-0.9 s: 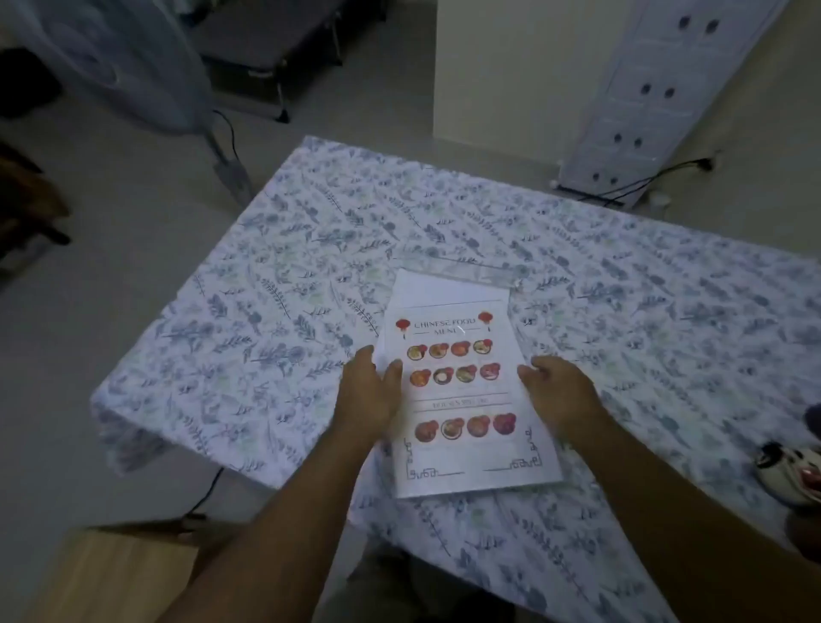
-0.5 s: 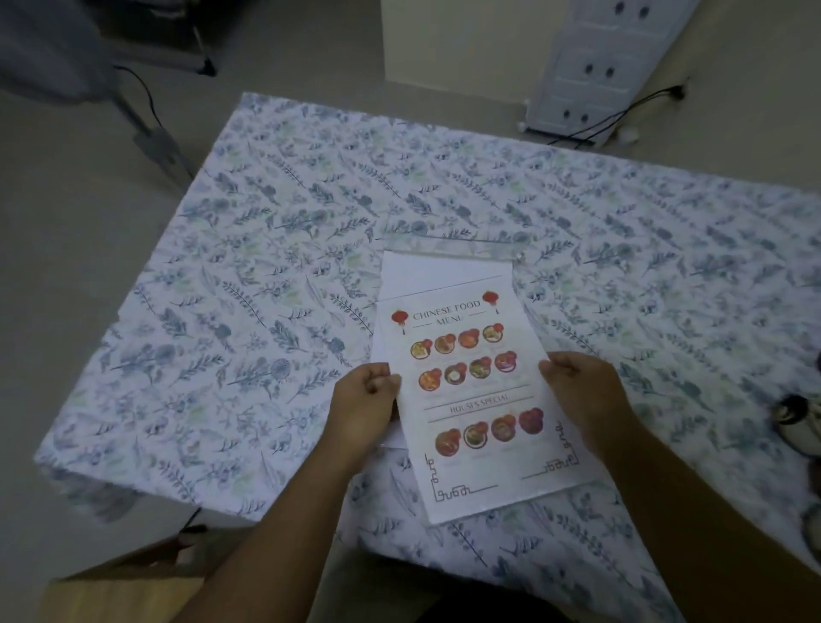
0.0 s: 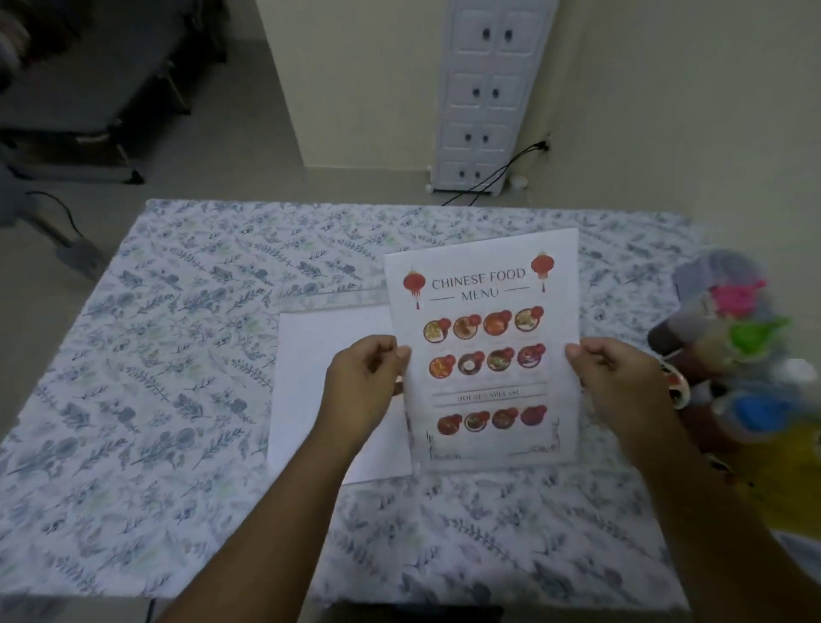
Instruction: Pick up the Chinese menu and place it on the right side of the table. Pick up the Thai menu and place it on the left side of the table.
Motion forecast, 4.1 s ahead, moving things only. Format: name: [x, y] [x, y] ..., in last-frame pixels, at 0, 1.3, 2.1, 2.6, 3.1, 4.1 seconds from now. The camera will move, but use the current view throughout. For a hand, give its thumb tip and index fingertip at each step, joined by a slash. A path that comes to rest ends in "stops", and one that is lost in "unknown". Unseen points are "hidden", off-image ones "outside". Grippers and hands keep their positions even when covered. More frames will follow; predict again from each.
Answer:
Chinese food menu in clear stand: [489, 358] [538, 333] stops
Thai food menu in clear stand: [327, 389] [327, 389] [333, 389] [305, 382] [277, 316] [275, 338]
left hand: [404, 348]/[413, 351] [397, 390]/[379, 361] [270, 434]/[271, 421] [208, 395]/[225, 381] [179, 289]/[190, 303] [175, 322]/[191, 312]
right hand: [577, 346]/[576, 350] [484, 429]/[484, 394] [381, 422]/[382, 409] [385, 395]/[376, 371] [356, 297]/[345, 298] [354, 332]/[345, 342]

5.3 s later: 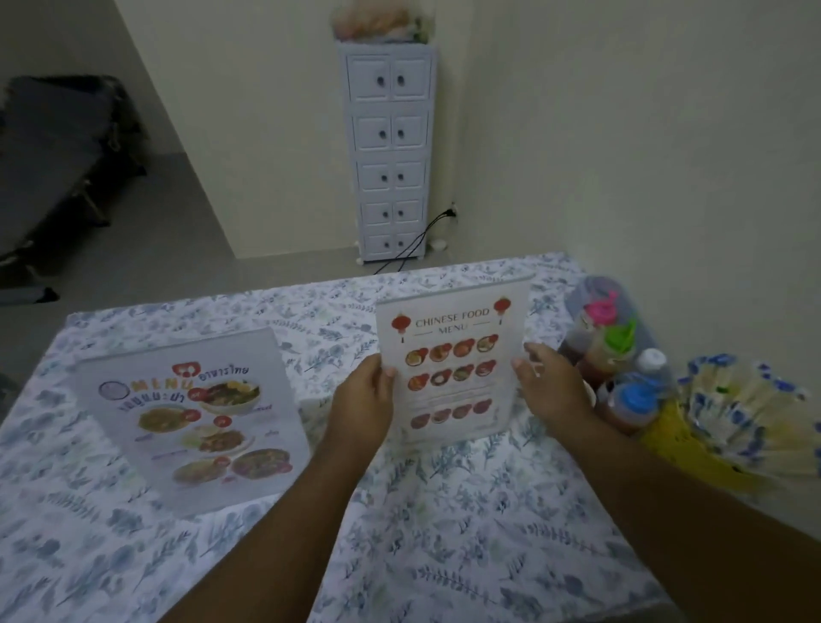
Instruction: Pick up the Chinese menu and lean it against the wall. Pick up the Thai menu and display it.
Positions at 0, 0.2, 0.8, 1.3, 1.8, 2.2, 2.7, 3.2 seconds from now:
Chinese food menu in clear stand: [453, 370] [458, 338] [526, 220] [530, 225] [530, 225] [530, 225] hidden hidden
Thai food menu in clear stand: [205, 426] [205, 426] [205, 426] [205, 426] [205, 426] [205, 426] [219, 430] [95, 325]
left hand: [390, 369]/[398, 364] [396, 326]/[410, 326] [485, 205]/[498, 198] [491, 212]/[495, 213] [456, 267]/[432, 249] [321, 421]/[285, 380] [128, 442]/[114, 440] outside/[8, 330]
right hand: [515, 359]/[517, 355] [523, 316]/[517, 329] [575, 206]/[568, 213] [575, 219]/[566, 225] [528, 259]/[532, 247] [375, 395]/[386, 346] [289, 415]/[293, 402] [159, 310]/[157, 317]

